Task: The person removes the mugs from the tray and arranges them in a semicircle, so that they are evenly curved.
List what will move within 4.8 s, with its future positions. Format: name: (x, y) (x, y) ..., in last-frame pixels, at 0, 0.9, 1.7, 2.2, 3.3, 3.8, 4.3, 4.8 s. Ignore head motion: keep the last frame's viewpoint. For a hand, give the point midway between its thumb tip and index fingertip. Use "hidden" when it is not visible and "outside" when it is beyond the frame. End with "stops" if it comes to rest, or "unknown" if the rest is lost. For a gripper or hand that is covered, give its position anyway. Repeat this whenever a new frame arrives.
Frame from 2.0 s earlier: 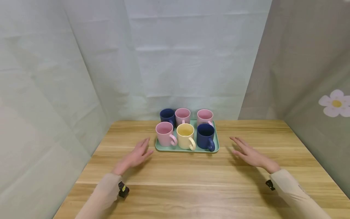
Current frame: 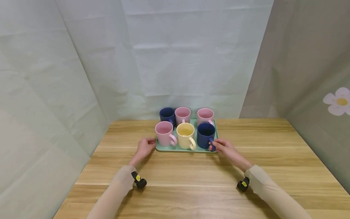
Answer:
dark blue mug: (206, 136) (207, 136) (211, 136) (210, 137) (200, 145) (190, 154) (182, 165) (177, 170)
right hand: (206, 144) (210, 143) (216, 143) (217, 145) (210, 153) (201, 161) (193, 170) (187, 175)

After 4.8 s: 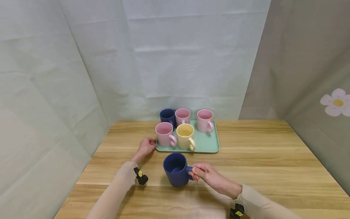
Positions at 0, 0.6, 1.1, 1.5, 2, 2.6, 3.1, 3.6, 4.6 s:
dark blue mug: (176, 170) (167, 178) (160, 186) (154, 193) (151, 196) stops
right hand: (186, 174) (178, 182) (171, 189) (165, 195) (162, 204) (166, 195) (175, 168) (184, 150) (185, 142)

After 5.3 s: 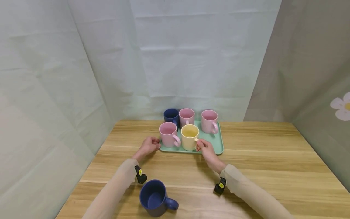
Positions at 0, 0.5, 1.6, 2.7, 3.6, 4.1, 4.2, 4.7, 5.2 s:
yellow mug: (190, 137) (191, 137) (187, 146) (176, 160) (169, 172) stops
right hand: (191, 144) (194, 143) (193, 151) (184, 164) (177, 175) (176, 180) (176, 180) (178, 166) (176, 148)

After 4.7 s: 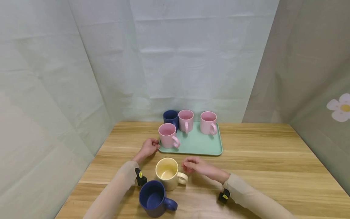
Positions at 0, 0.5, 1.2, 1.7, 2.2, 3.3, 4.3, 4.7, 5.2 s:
pink mug: (168, 136) (168, 136) (168, 136) (168, 135) (168, 137) (173, 137) (182, 148) (185, 154) (188, 159)
right hand: (177, 166) (175, 148) (171, 139) (168, 140) (166, 142) (178, 141) (189, 153) (194, 159) (198, 163)

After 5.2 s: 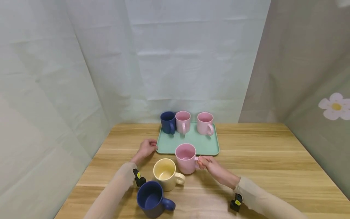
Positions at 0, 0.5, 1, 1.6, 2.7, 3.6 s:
right hand: (195, 162) (196, 166) (196, 170) (194, 167) (205, 141) (206, 129)

